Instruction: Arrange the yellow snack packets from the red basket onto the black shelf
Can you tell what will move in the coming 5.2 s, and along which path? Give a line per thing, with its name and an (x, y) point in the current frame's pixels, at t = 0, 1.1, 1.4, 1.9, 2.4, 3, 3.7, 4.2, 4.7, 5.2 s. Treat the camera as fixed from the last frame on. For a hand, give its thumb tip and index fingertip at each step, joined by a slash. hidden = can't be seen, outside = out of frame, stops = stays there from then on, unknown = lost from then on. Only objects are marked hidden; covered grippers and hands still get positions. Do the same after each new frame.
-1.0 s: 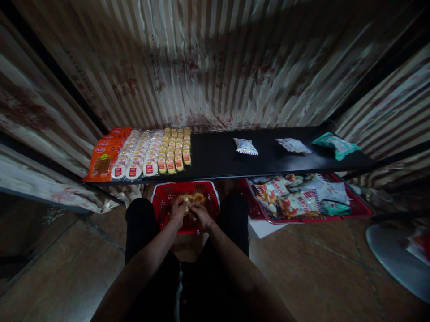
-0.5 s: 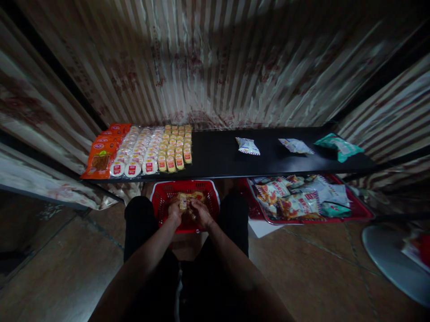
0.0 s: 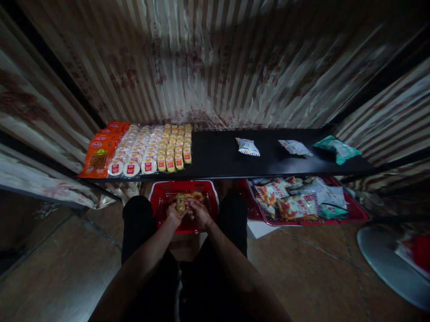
yellow snack packet: (181, 204) (182, 205) (185, 205) (189, 201) (192, 195) (193, 183) (193, 165) (191, 160) stops

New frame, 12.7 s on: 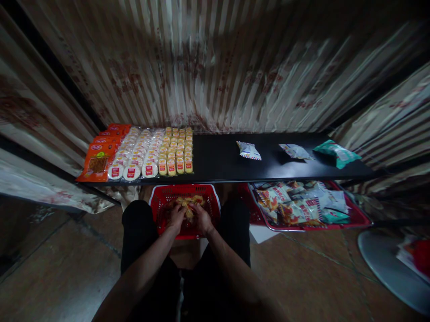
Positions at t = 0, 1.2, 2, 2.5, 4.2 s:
left hand: (186, 207)/(185, 205) (184, 210)/(181, 208) (187, 213)/(185, 208) (190, 213)/(189, 208) (181, 215)/(182, 212)
right hand: (197, 203)/(189, 205) (195, 206)/(193, 204) (194, 207)/(196, 204) (196, 206)/(198, 208) (190, 208)/(189, 206)

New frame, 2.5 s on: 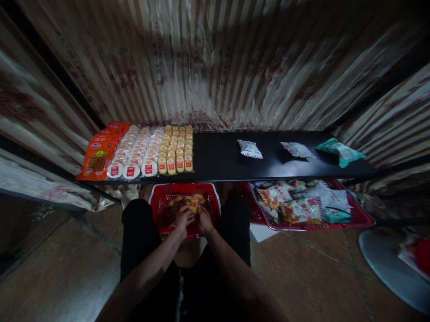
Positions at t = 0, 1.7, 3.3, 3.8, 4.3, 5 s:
yellow snack packet: (193, 207) (183, 210) (185, 209) (188, 206) (189, 201) (192, 179)
left hand: (190, 212)/(190, 207) (181, 214)/(182, 210) stops
right hand: (196, 205)/(198, 207) (190, 207)/(189, 205) (187, 210)/(186, 210) (188, 210)/(189, 210) (190, 207)/(190, 202) (194, 186)/(193, 180)

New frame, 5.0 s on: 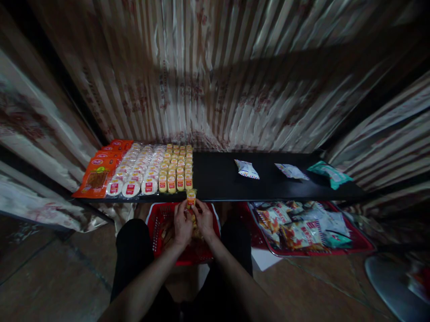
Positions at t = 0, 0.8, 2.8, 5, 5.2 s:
yellow snack packet: (191, 199) (190, 188) stops
left hand: (186, 211)/(188, 201) (186, 201)/(188, 189) unknown
right hand: (193, 206)/(193, 200) (193, 194)/(192, 188) unknown

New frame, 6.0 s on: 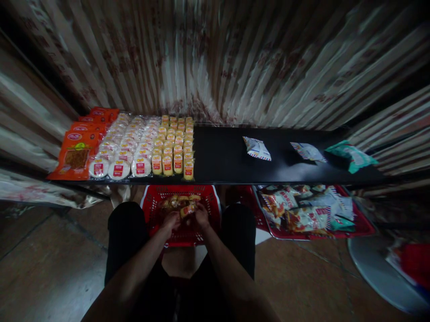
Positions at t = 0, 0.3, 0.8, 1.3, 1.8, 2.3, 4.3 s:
right hand: (193, 204)/(193, 202) (193, 207)/(195, 202) (194, 206)/(194, 205) (189, 213)/(190, 209) stops

